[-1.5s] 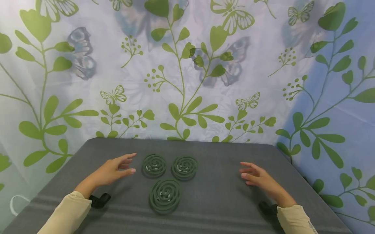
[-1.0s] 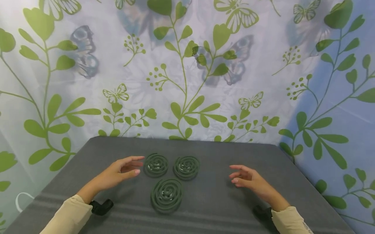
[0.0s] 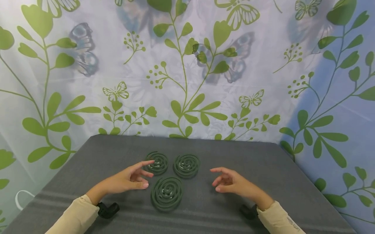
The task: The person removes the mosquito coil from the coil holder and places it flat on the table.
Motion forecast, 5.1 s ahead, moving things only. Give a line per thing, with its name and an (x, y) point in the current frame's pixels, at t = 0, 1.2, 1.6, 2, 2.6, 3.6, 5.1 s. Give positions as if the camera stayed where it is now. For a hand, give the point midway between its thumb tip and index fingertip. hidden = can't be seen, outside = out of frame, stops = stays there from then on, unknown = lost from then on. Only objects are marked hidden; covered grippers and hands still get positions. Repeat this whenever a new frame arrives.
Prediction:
green spiral mosquito coil: (167, 192) (167, 192) (167, 192) (167, 192) (167, 191) (167, 190) (172, 183)
left hand: (152, 172) (155, 183) (155, 186) (156, 188) (157, 189) (158, 189) (164, 180)
right hand: (216, 180) (199, 184) (194, 185) (190, 186) (183, 188) (183, 189) (187, 180)

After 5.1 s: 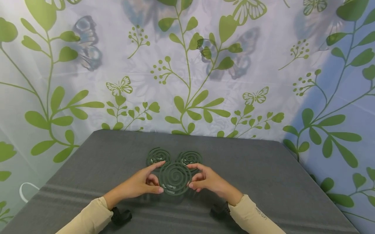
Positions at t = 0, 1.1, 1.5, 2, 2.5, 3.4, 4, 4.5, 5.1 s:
green spiral mosquito coil: (175, 178) (189, 173) (195, 169) (205, 166) (213, 165) (222, 161) (227, 159) (226, 160) (224, 164)
left hand: (166, 175) (181, 170) (188, 168) (197, 165) (206, 164) (216, 160) (220, 158) (219, 160) (218, 165)
right hand: (190, 176) (204, 172) (210, 168) (218, 166) (225, 164) (234, 161) (239, 161) (239, 162) (238, 165)

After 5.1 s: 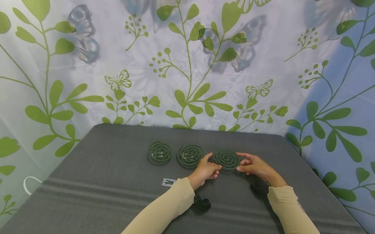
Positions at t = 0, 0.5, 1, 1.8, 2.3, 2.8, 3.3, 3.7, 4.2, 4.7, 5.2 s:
left hand: (220, 161) (219, 162) (219, 163) (219, 163) (225, 158) (227, 155) (221, 150) (210, 146) (197, 145) (187, 143) (182, 147)
right hand: (240, 161) (240, 163) (240, 163) (240, 161) (240, 158) (240, 154) (237, 151) (232, 150) (224, 151) (216, 152) (210, 152)

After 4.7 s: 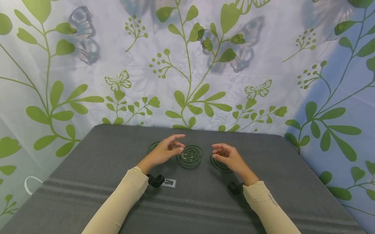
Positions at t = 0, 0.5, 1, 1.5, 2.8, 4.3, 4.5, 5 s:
green spiral mosquito coil: (190, 155) (190, 155) (190, 155) (190, 154) (189, 152) (195, 144) (196, 144) (204, 147)
left hand: (186, 143) (181, 147) (179, 150) (180, 154) (182, 153) (188, 142) (189, 142) (196, 145)
right hand: (215, 152) (209, 152) (204, 153) (203, 155) (203, 154) (208, 145) (210, 145) (217, 147)

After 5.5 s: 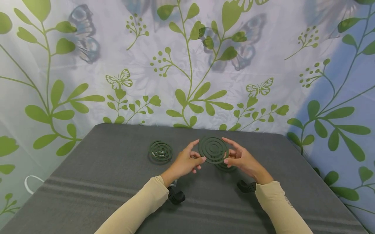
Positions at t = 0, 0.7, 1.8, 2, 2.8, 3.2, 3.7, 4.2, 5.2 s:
green spiral mosquito coil: (213, 150) (223, 152) (236, 153) (240, 154) (250, 157) (253, 159) (256, 160) (256, 162) (256, 164)
left hand: (206, 149) (217, 153) (231, 154) (234, 155) (243, 159) (246, 162) (249, 165) (251, 167) (251, 169)
right hand: (226, 149) (236, 152) (248, 154) (251, 156) (261, 159) (265, 162) (268, 164) (269, 165) (268, 167)

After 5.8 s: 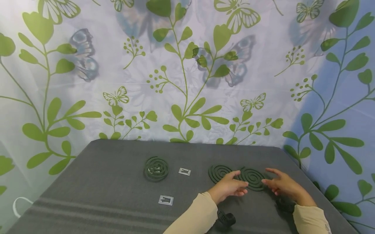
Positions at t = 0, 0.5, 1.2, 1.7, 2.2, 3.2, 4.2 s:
left hand: (249, 179) (249, 173) (241, 165) (229, 162) (209, 162) (172, 151) (150, 147)
right hand: (268, 176) (264, 169) (255, 162) (246, 160) (234, 162) (208, 163) (187, 166)

